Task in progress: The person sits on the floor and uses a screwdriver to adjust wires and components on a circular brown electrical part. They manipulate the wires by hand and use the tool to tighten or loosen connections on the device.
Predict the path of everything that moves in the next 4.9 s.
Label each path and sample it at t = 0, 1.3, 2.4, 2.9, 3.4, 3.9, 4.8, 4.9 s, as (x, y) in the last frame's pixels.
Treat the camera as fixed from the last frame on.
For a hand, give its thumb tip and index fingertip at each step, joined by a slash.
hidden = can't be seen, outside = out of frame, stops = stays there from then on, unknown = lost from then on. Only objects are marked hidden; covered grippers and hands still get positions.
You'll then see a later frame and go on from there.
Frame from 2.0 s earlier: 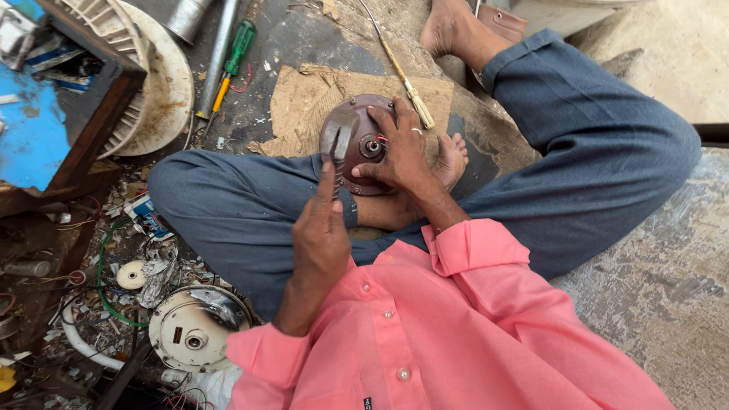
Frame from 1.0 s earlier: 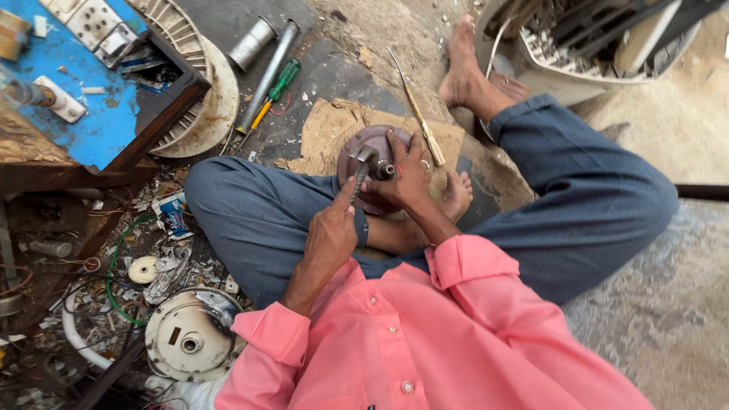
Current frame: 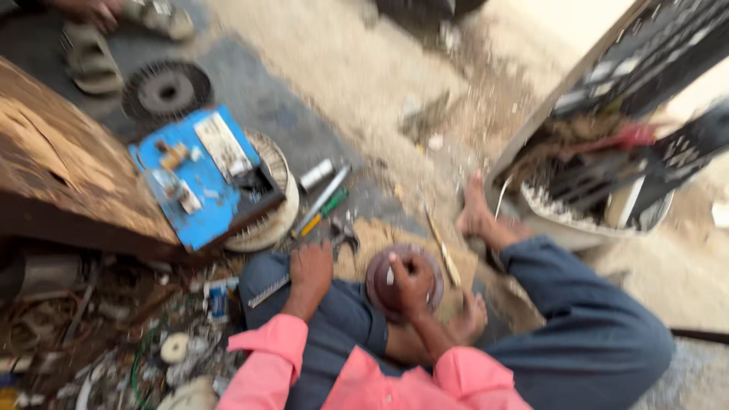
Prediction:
round brown fan motor housing: (403, 281) (405, 281) (404, 282) (405, 286) (409, 287) (425, 269) (399, 278) (396, 284)
left hand: (323, 255)/(323, 247) (388, 272)/(375, 248) (386, 269)/(376, 247) (387, 276)/(377, 254) (388, 256)/(382, 245) (397, 352)/(389, 325) (362, 271)/(379, 272) (371, 296)/(379, 297)
right hand: (393, 258)/(400, 267) (404, 279)/(408, 268) (409, 284)/(410, 269) (403, 290)/(412, 272) (391, 266)/(398, 281) (406, 257)/(413, 271) (400, 255)/(401, 273) (408, 252)/(405, 269)

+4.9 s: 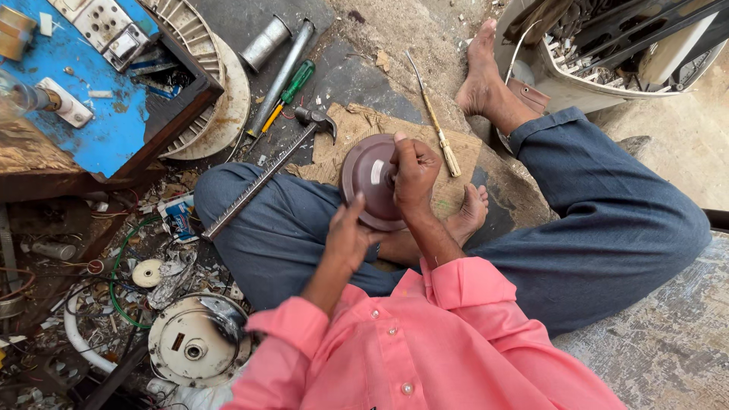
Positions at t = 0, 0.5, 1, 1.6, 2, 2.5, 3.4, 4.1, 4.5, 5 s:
round brown fan motor housing: (384, 182) (371, 210) (372, 210) (382, 176) (382, 174) (385, 176) stops
green and yellow screwdriver: (282, 104) (282, 104) (282, 104) (282, 104) (282, 104) (287, 93) (467, 135) (470, 134) (472, 146) (457, 121)
left hand: (357, 195)/(365, 193) (353, 245)/(362, 235) (343, 257)/(338, 236) (309, 136)/(302, 116) (277, 112)/(275, 115) (274, 103)/(266, 96) (435, 151)/(440, 145) (434, 152)/(441, 147) (396, 137)/(385, 123) (382, 130)/(377, 133)
right hand: (397, 141)/(395, 163) (390, 192)/(383, 171) (381, 191)/(387, 174) (372, 166)/(398, 136) (370, 168)/(397, 136) (428, 170)/(451, 121) (445, 140)/(486, 104) (448, 136)/(485, 104) (474, 115)/(470, 134) (494, 93)/(469, 121)

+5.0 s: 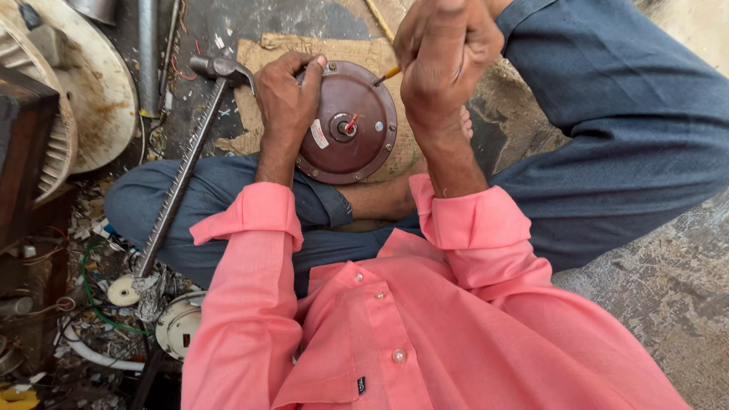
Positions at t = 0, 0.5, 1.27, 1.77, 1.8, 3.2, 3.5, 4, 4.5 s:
round brown fan motor housing: (342, 123) (349, 117) (352, 121) (352, 119) (353, 118) (361, 120) (361, 119) (336, 113) (336, 113)
green and yellow screwdriver: (401, 68) (379, 42) (440, 105) (439, 103) (440, 102) (419, 62) (486, 94) (437, 121) (431, 118)
left hand: (319, 59)/(315, 61) (292, 90)/(289, 91) (300, 94)/(298, 83) (301, 92)/(299, 82) (301, 92)/(299, 82) (304, 100)/(298, 93) (316, 87)/(309, 77) (283, 119)/(271, 110) (286, 112)/(275, 99)
right hand: (451, 5)/(422, 49) outside (537, 57)/(477, 69) (544, 56)/(484, 64) (545, 55)/(485, 62) outside (627, 28)/(559, 49) (521, 66)/(473, 89) (513, 71)/(468, 85)

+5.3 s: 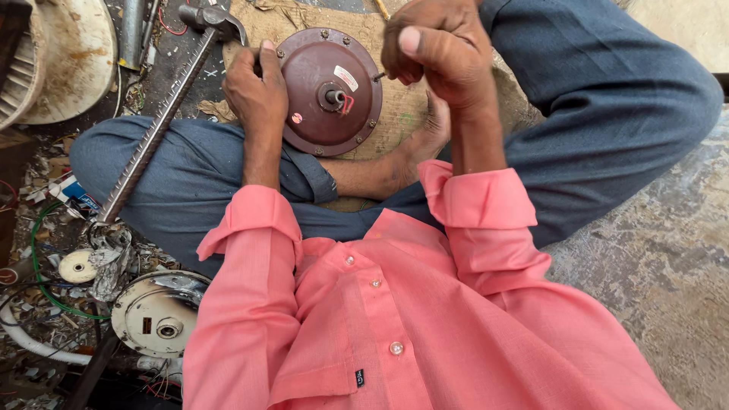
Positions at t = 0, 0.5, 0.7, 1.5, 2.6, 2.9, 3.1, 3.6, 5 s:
steel claw hammer: (161, 122) (161, 122) (161, 122) (91, 72) (122, 59) stops
green and yellow screwdriver: (393, 71) (394, 52) (406, 48) outside outside stops
left hand: (268, 45)/(270, 65) (275, 42)/(270, 55) (274, 45)/(271, 49) (125, 30)/(130, 34) outside outside outside unknown
right hand: (416, 39)/(419, 72) outside/(423, 14) outside outside (325, 98)/(321, 75) (340, 100)/(330, 79) (339, 98)/(338, 78) (333, 97)/(336, 75) (327, 79)/(318, 62)

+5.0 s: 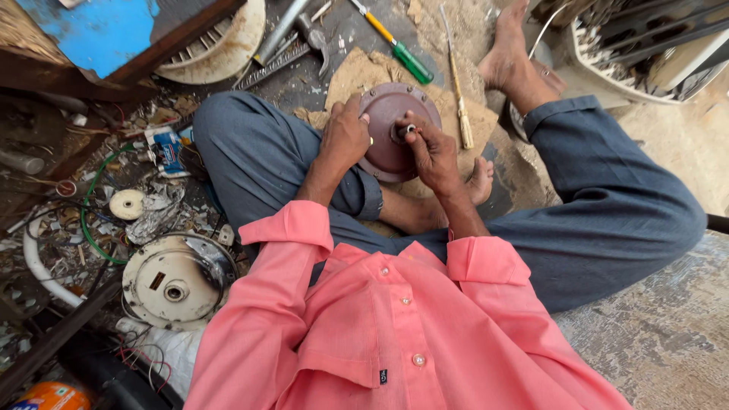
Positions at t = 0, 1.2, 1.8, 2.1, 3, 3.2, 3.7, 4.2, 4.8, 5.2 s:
round brown fan motor housing: (394, 131) (399, 167) (402, 160) (397, 153) (387, 145) (387, 148) (386, 159) (386, 163) stops
left hand: (368, 117)/(357, 93) (323, 192)/(310, 166) (320, 124)/(332, 102) (313, 116)/(326, 97) (289, 113)/(306, 90) (281, 117)/(300, 90) (289, 132)/(306, 105) (291, 133)/(307, 106) (260, 126)/(283, 88) (239, 98)/(264, 62)
right hand: (405, 128)/(401, 115) (423, 143)/(421, 133) (428, 141)/(421, 125) (419, 131)/(415, 121) (405, 114)/(399, 99) (406, 122)/(398, 105) (407, 141)/(400, 119) (406, 146)/(400, 122) (403, 141)/(398, 127) (403, 147)/(394, 132)

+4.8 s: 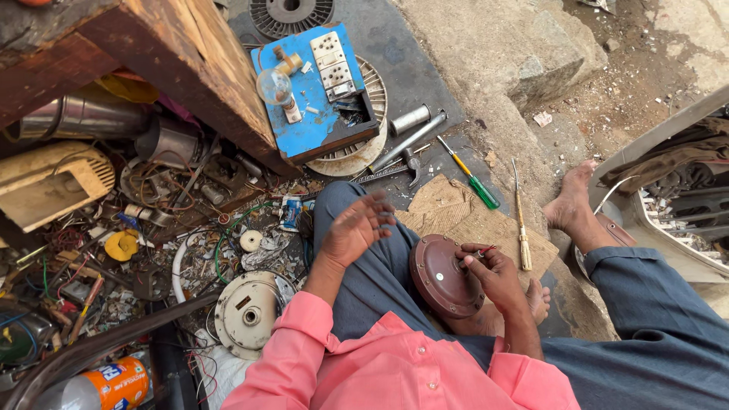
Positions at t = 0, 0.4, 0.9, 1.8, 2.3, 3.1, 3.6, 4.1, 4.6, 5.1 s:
small dark-handled screwdriver: hidden hidden hidden (326, 107) (440, 277) (442, 284) (441, 275) (442, 271) (446, 264) (441, 260)
left hand: (362, 212)/(384, 193) (354, 192)/(376, 176) (354, 179)/(373, 161) (334, 80)/(331, 85) (431, 287)/(433, 274) (439, 293)/(439, 282) (436, 283)/(439, 273) (437, 279)/(429, 275) (433, 266)/(434, 264) (427, 261)/(437, 258)
right hand: (468, 259)/(465, 247) (467, 263)/(461, 250) (463, 263)/(461, 252) (478, 269)/(465, 262) stops

